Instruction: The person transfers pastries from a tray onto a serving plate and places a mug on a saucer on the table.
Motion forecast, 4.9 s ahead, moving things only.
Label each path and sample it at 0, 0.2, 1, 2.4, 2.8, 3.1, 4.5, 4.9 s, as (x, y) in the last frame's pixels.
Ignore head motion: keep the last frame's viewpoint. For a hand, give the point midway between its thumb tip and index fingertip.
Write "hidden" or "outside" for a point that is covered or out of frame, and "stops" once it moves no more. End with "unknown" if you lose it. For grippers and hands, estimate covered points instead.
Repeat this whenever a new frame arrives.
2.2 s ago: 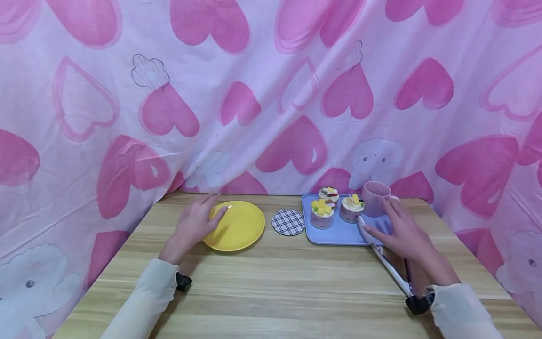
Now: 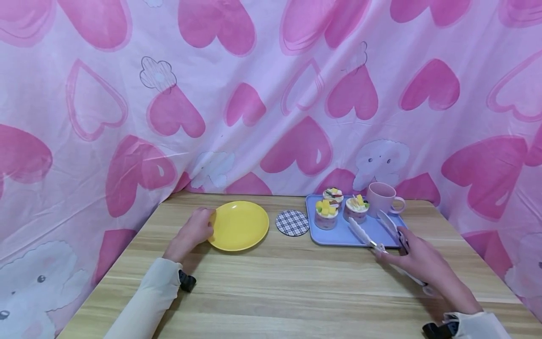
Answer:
white-tipped metal tongs: (384, 242) (387, 238) (387, 231) (380, 232) (380, 232) (379, 231) (365, 217) (356, 217)
cupcake with white cream and yellow fruit: (357, 208) (357, 208) (357, 208) (357, 208) (357, 208) (356, 206) (341, 186) (330, 186)
right hand: (393, 240) (395, 238) (392, 230) (387, 240) (386, 241) (385, 240) (369, 223) (359, 221)

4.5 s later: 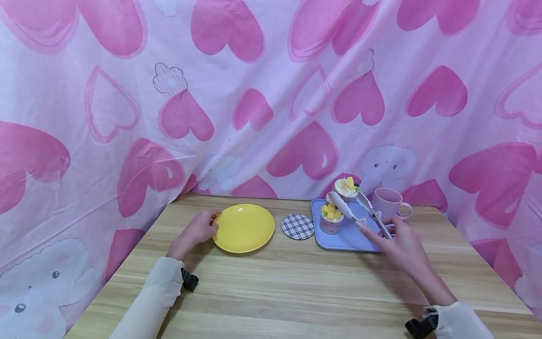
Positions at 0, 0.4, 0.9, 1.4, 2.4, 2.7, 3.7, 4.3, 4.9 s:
white-tipped metal tongs: (371, 221) (362, 221) (350, 221) (337, 223) (319, 230) (312, 232) (306, 234) (303, 233) (296, 232)
cupcake with white cream and yellow fruit: (346, 190) (336, 190) (324, 190) (310, 195) (293, 206) (287, 212) (280, 214) (277, 214) (271, 213)
right hand: (374, 227) (365, 225) (352, 225) (339, 229) (321, 237) (314, 239) (306, 241) (304, 239) (296, 237)

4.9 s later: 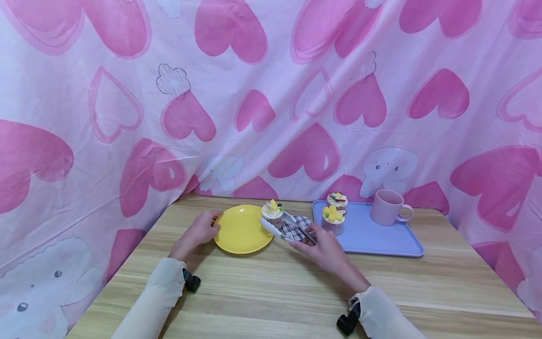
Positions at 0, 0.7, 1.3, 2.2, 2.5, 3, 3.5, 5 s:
white-tipped metal tongs: (297, 234) (292, 232) (282, 232) (271, 226) (269, 225) (268, 224) (269, 223) (281, 228)
cupcake with white cream and yellow fruit: (273, 214) (266, 214) (259, 215) (249, 211) stops
right hand: (298, 238) (291, 238) (283, 239) (272, 233) (269, 231) (269, 230) (270, 228) (280, 233)

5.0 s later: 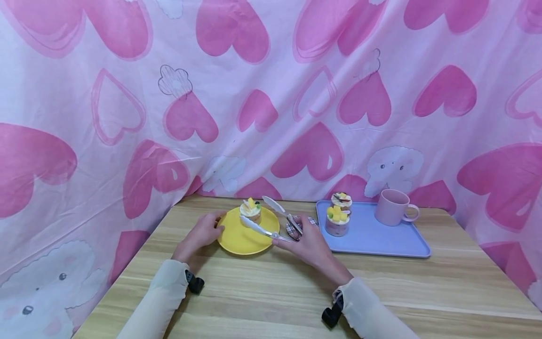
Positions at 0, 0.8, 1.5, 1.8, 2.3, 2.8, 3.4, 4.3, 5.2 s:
white-tipped metal tongs: (285, 229) (303, 229) (319, 231) (333, 232) (348, 231) (356, 230) (362, 233) stops
right hand: (284, 234) (305, 235) (322, 237) (336, 239) (352, 236) (359, 235) (365, 238) (364, 241) (363, 245)

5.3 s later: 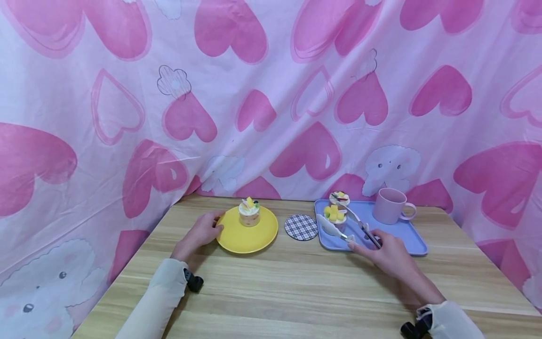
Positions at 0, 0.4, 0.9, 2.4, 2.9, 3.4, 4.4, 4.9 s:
white-tipped metal tongs: (358, 235) (357, 238) (358, 238) (354, 236) (347, 235) (336, 230) (313, 228) (300, 229)
cupcake topped with yellow mango cubes: (335, 219) (334, 220) (334, 218) (328, 216) (321, 214) (309, 210) (287, 208) (275, 213)
right hand: (360, 243) (360, 251) (361, 251) (354, 248) (349, 243) (338, 233) (314, 230) (302, 232)

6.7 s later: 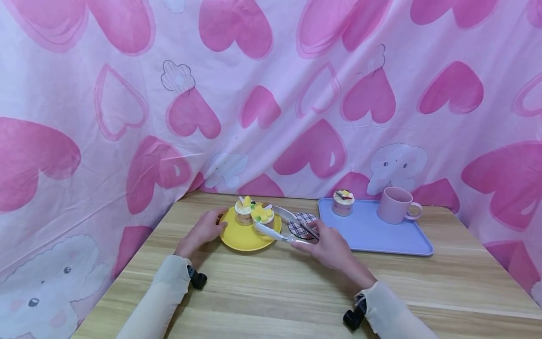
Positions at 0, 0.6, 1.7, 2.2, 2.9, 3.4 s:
white-tipped metal tongs: (297, 233) (307, 236) (322, 220) (328, 223) (347, 227) (355, 221)
right hand: (300, 236) (309, 242) (324, 226) (330, 225) (351, 228) (358, 222)

